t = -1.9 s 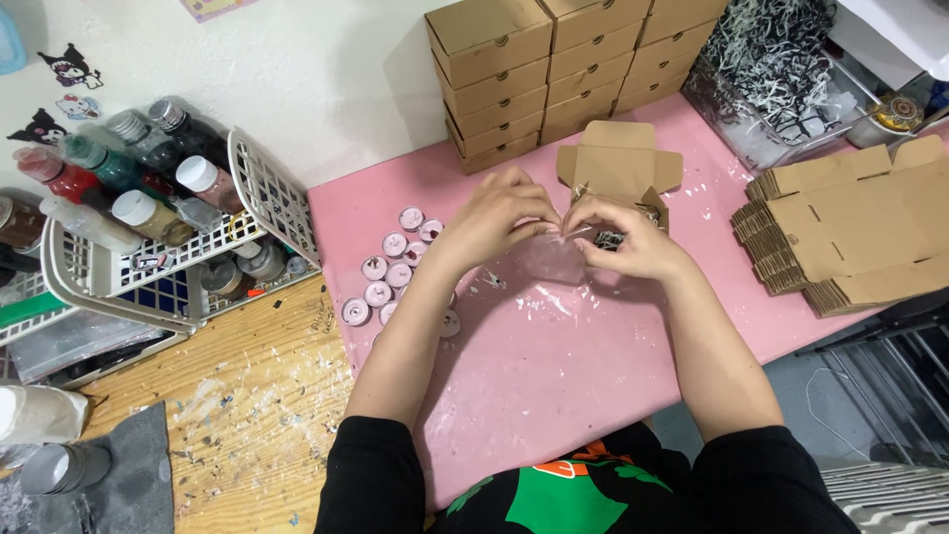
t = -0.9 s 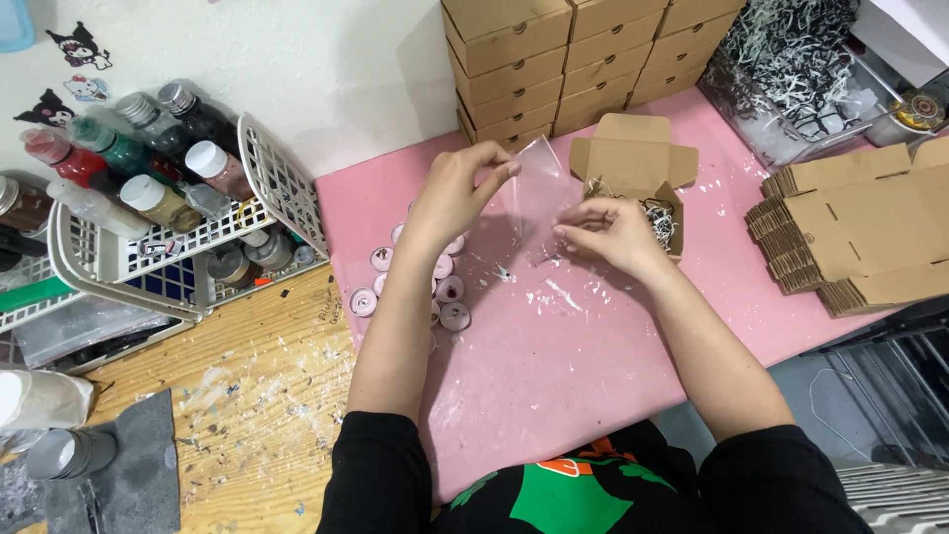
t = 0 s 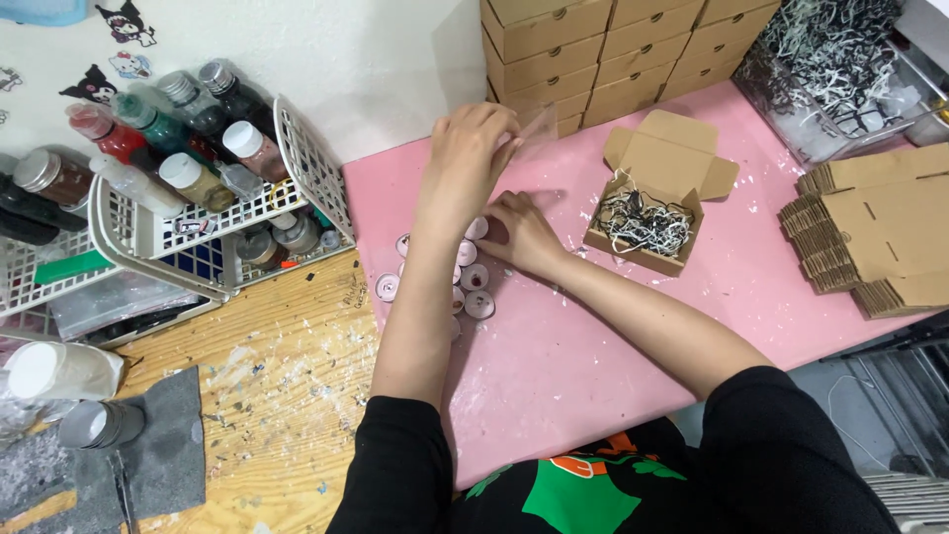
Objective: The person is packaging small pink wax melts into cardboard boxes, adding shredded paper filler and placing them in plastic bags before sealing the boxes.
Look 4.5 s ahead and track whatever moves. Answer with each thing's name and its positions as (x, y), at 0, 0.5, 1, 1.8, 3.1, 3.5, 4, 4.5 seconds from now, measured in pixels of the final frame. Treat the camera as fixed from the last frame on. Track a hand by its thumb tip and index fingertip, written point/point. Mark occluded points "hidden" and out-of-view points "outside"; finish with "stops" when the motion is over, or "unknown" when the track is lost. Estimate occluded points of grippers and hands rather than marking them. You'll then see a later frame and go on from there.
small brown cardboard box: (652, 208) (652, 208) (652, 208) (652, 208) (652, 208) (738, 189) (729, 192) (712, 190)
clear plastic bag: (531, 131) (549, 187) (577, 217) (617, 178) (641, 213) (640, 235) stops
round pink wax melt: hidden (591, 140) (593, 183) (621, 186) (651, 224) (634, 243) (629, 241) (626, 235)
left hand: (519, 143)/(512, 134) (544, 176)/(540, 168) (580, 203)/(578, 190) (611, 189)/(603, 138) (587, 215)/(594, 184) (610, 247)/(589, 179) (620, 277)/(606, 195) (620, 273)/(601, 196)
right hand: (480, 245)/(481, 214) (601, 163)/(602, 115) (623, 189)/(579, 160) (638, 207)/(627, 191) (670, 221)/(676, 183) (648, 234)/(650, 211) (656, 233)/(673, 194) (681, 200)/(672, 199)

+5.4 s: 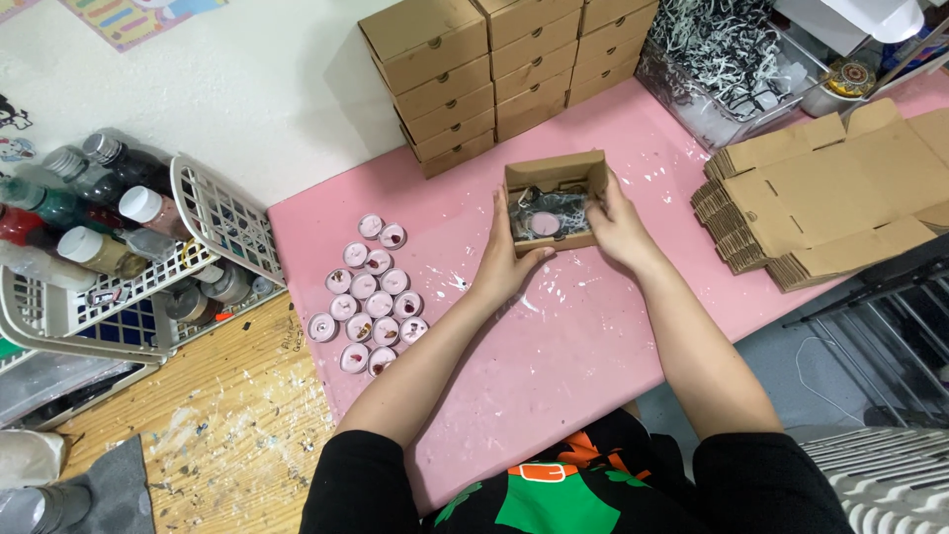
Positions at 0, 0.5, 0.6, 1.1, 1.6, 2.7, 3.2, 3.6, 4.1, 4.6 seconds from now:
small brown cardboard box: (556, 205) (548, 211) (549, 212) (544, 208) (491, 195) (384, 164) stops
small brown cardboard box: (835, 187) (835, 187) (835, 187) (835, 187) (835, 187) (845, 184) (860, 185) (862, 185) (694, 139) (575, 205)
left hand: (555, 254)/(496, 186) (552, 245)/(492, 185) (541, 232)/(497, 186) (539, 228)/(511, 205) (488, 236)/(448, 169) (386, 198)/(354, 158) (490, 201)/(471, 176) (746, 255)/(747, 217) (633, 172)/(630, 132) (549, 263)/(534, 190)
right hand: (589, 204)/(592, 166) (576, 208)/(580, 173) (572, 212)/(575, 176) (572, 216)/(570, 197) (571, 198)/(564, 175) (731, 201)/(736, 186) (749, 199)/(750, 190) (750, 196)/(762, 186) (694, 225)/(695, 214) (574, 290)/(570, 278)

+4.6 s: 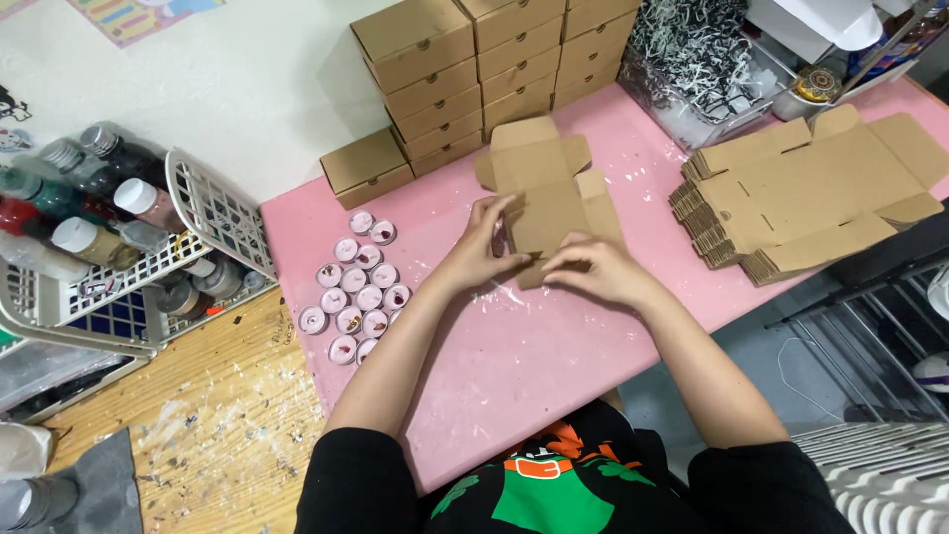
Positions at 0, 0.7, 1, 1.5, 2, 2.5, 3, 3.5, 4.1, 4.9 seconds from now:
bunch of black and white shredded paper: hidden hidden hidden hidden hidden hidden hidden hidden (709, 58) (590, 72)
left hand: (527, 258)/(511, 188) (522, 268)/(511, 211) (530, 273)/(520, 218) (526, 269)/(509, 202) (528, 262)/(524, 244) (527, 272)/(521, 254) (533, 272)/(507, 194) (628, 177)/(621, 133) (666, 91)/(690, 60) (595, 65)/(597, 73)
right hand: (551, 283)/(547, 271) (596, 262)/(592, 186) (574, 262)/(575, 198) (593, 236)/(577, 197) (574, 264)/(570, 240) (570, 267)/(576, 255) (571, 272)/(576, 198) (697, 89)/(750, 38) (715, 78)/(727, 26) (683, 69)/(690, 43)

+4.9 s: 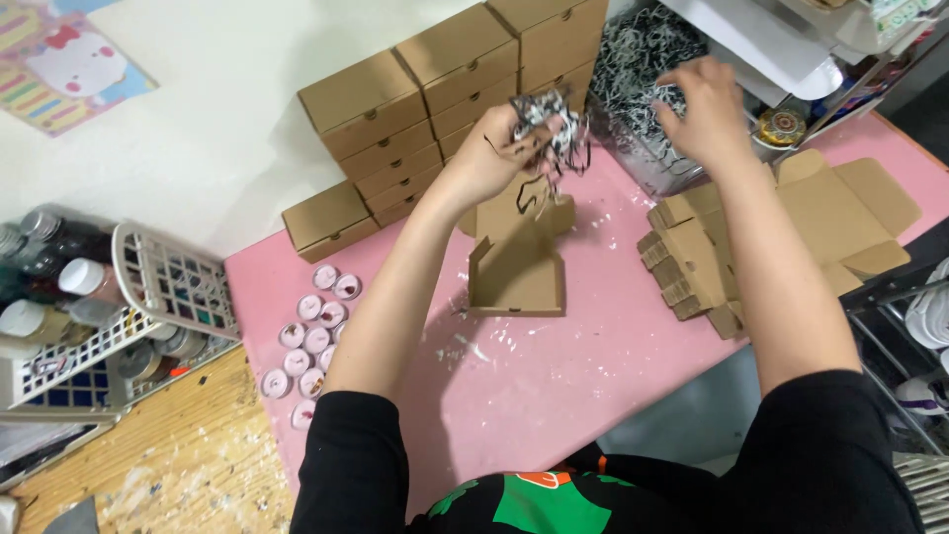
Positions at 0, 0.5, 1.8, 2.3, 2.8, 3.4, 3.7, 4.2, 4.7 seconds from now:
clear plastic bag: hidden hidden hidden (673, 90) (532, 179) (450, 219) (450, 227) (440, 246) (443, 271)
bunch of black and white shredded paper: (549, 131) (512, 281) (503, 274) (505, 281) (465, 327) stops
left hand: (558, 118)/(561, 124) (497, 267)/(513, 241) (509, 286)/(507, 274) (506, 283)/(502, 268) (489, 243)/(465, 194) (425, 223)/(425, 211) (432, 230)/(427, 207) (446, 241)/(435, 215) (450, 263)/(446, 220)
right hand: (656, 109)/(662, 83) (550, 261)/(539, 248) (654, 143)/(660, 125) (681, 108)/(694, 104) (555, 205)/(551, 194) (541, 172)/(545, 209) (512, 221)/(516, 233) (464, 260)/(449, 215) (472, 275)/(470, 260)

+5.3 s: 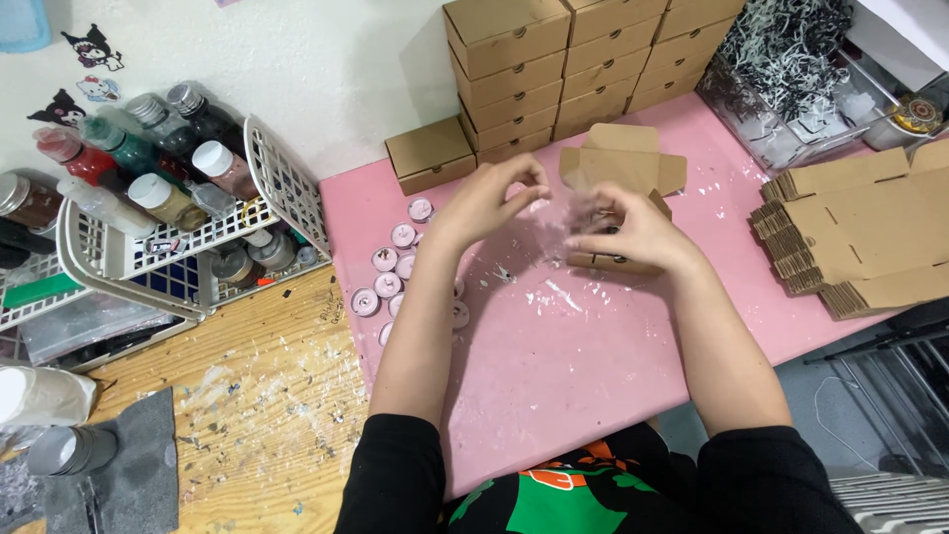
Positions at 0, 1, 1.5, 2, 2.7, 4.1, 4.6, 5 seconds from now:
clear plastic bag: (555, 223) (480, 141) (514, 199) (561, 248) (583, 214) (618, 221) (617, 233) (624, 232)
round pink wax melt with dark petal: hidden (450, 221) (543, 174) (567, 207) (587, 231) (633, 224) (628, 234) (636, 236)
bunch of black and white shredded paper: (605, 237) (605, 237) (605, 237) (605, 237) (605, 237) (605, 237) (605, 237) (627, 231)
left hand: (549, 195)/(545, 189) (470, 152)/(460, 144) (503, 187)/(497, 177) (552, 231)/(551, 223) (581, 182)/(576, 174) (581, 229)/(571, 202) (607, 268)/(580, 185) (602, 271)/(592, 190)
right hand: (572, 244)/(568, 211) (442, 239)/(452, 213) (551, 195)/(540, 152) (582, 215)/(554, 186) (612, 230)/(601, 212) (653, 225)/(658, 204) (657, 216)/(670, 194) (676, 201)/(665, 202)

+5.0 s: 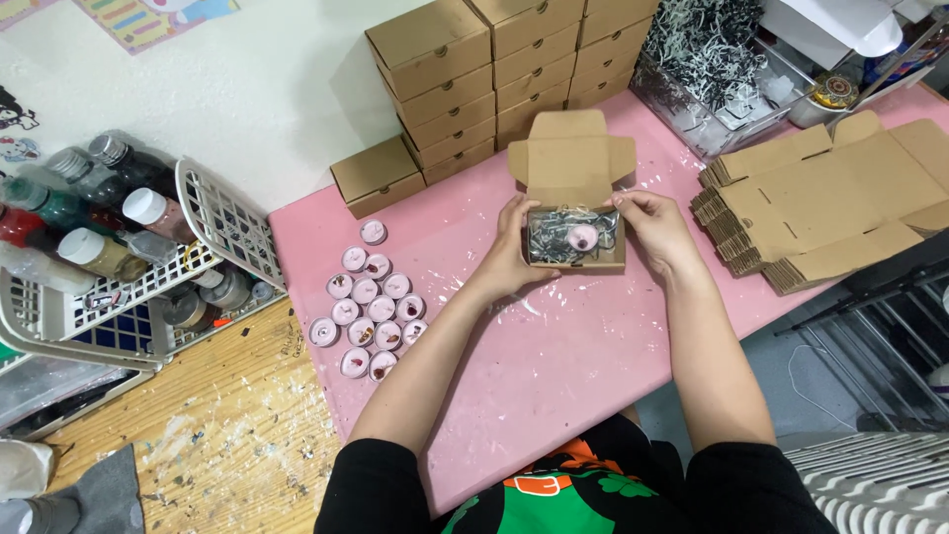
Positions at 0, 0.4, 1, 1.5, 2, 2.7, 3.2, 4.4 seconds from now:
small brown cardboard box: (572, 212) (578, 214) (561, 212) (561, 215) (556, 214) (403, 196) (370, 162) (376, 159)
left hand: (556, 275)/(535, 198) (567, 269)/(508, 184) (549, 250)/(502, 184) (545, 231)/(518, 191) (554, 246)/(523, 201) (403, 248)/(361, 168) (381, 190)/(324, 157) (558, 186)/(563, 159)
right hand: (616, 199)/(607, 201) (616, 193)/(611, 185) (581, 230)/(597, 175) (584, 219)/(583, 191) (589, 217)/(577, 198) (494, 233)/(482, 198) (510, 196)/(503, 166) (740, 208)/(748, 202)

